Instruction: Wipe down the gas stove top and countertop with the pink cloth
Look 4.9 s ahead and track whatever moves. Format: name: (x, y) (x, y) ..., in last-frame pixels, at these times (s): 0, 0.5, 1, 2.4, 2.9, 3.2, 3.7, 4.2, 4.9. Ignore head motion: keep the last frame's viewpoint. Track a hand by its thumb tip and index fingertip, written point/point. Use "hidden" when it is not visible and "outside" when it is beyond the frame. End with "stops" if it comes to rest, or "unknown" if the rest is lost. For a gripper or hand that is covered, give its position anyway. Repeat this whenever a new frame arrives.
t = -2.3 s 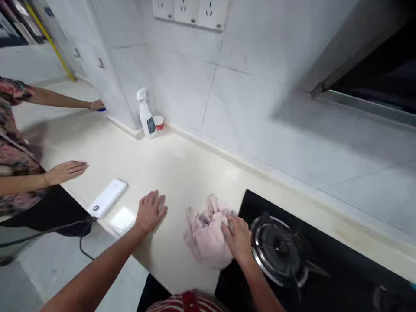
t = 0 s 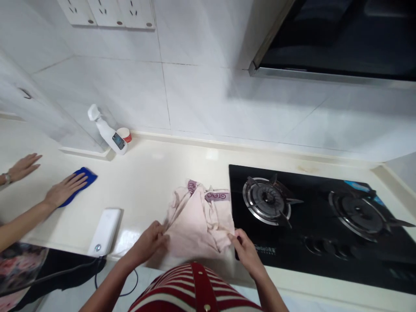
pink cloth: (198, 221) (189, 214) (185, 217) (194, 212) (195, 196) (194, 195) (188, 195) (184, 202) (210, 158)
left hand: (168, 234)/(163, 241) (138, 212)/(137, 221) unknown
right hand: (232, 234)/(236, 242) (236, 218)/(234, 207) (221, 226)/(212, 217) (234, 221)/(230, 221) (228, 201)/(234, 197) (217, 197)/(219, 196) (199, 191)/(197, 185) (173, 218)/(171, 204) (207, 160)/(210, 154)

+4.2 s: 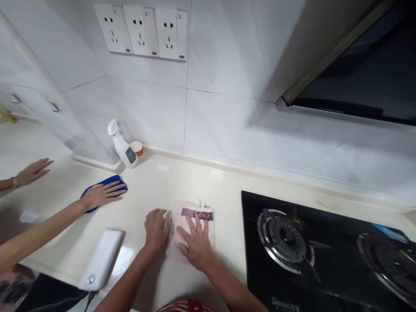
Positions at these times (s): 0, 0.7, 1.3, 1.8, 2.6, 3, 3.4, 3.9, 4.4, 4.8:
pink cloth: (192, 229) (222, 180) (225, 276) (245, 199) (325, 309) (261, 281) (322, 311) outside (337, 252) (335, 268)
right hand: (180, 247)/(178, 229) (219, 183)/(222, 176) (219, 296)/(220, 281) (235, 201)/(243, 196) outside/(321, 306) (252, 299)/(258, 291) outside/(330, 305) outside/(256, 308) (350, 253)/(356, 243) (336, 272)/(332, 263)

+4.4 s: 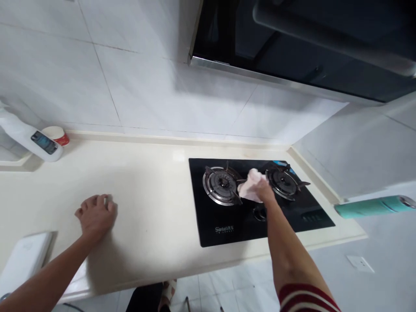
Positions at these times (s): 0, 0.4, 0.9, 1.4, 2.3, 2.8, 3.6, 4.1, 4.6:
pink cloth: (252, 185) (253, 196) (241, 224) (181, 247) (142, 263) (171, 208) (114, 274) (85, 239) (90, 176)
left hand: (109, 202)/(107, 197) (110, 202)/(108, 197) (110, 202)/(108, 197) (110, 203)/(108, 197) (110, 207)/(111, 200) (108, 266)/(114, 255) (137, 275)/(131, 251) (109, 232)/(101, 217) (109, 171)/(100, 164)
right hand: (257, 182)/(261, 175) (253, 199)/(251, 195) (231, 235)/(237, 230) (175, 277)/(177, 254) (144, 290)/(138, 272) (158, 226)/(164, 209) (187, 216)/(188, 204) stops

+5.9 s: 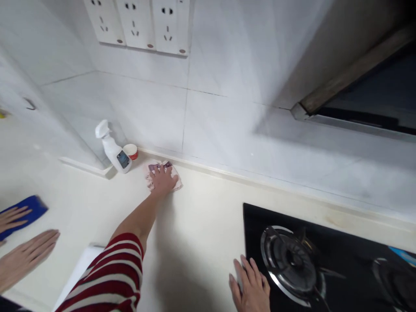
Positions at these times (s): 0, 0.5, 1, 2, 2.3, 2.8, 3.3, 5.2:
pink cloth: (163, 177) (225, 228) (176, 200) (240, 218) (224, 240) (255, 202) (242, 232) hidden
left hand: (176, 176)/(170, 167) (242, 255)/(242, 235) (190, 205)/(187, 192) (256, 238)/(258, 229) (235, 252)/(236, 244) (265, 214)/(270, 209) (251, 254)/(259, 248) (189, 269)/(196, 261)
right hand: (231, 277)/(234, 262) (238, 276)/(237, 264) (237, 273)/(236, 262) (245, 274)/(244, 262) (247, 275)/(245, 270) (247, 273)/(245, 267) (265, 282)/(256, 280) unknown

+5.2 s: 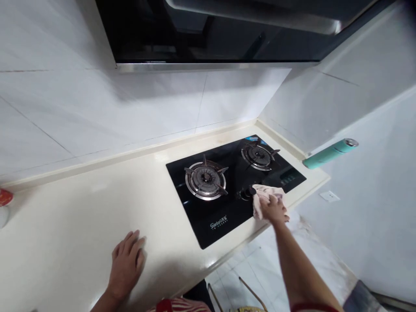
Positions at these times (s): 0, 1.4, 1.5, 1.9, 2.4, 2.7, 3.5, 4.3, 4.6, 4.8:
pink cloth: hidden outside outside (172, 236) outside outside (261, 228) (186, 245) (227, 219) (227, 219)
left hand: (140, 252)/(144, 241) outside/(81, 305) outside/(83, 304) outside/(107, 311) outside outside outside/(171, 303) (157, 293)/(161, 285) outside outside

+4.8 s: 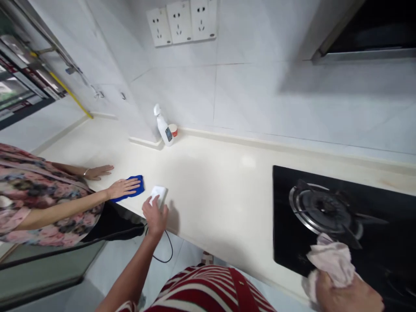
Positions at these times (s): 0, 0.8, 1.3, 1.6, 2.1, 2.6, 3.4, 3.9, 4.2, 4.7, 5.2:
pink cloth: (330, 263) (297, 231) (372, 264) (367, 247) outside outside (413, 229) (408, 225) (383, 193) (402, 237) (374, 253)
white power bank with black cable: (157, 198) (201, 205) (221, 202) stops
left hand: (164, 204)/(159, 196) (209, 199)/(198, 190) (256, 211)/(248, 197) (268, 214)/(263, 204) stops
right hand: (326, 270)/(341, 272) (293, 247)/(297, 232) (373, 272)/(381, 260) (368, 248)/(367, 235) outside unknown

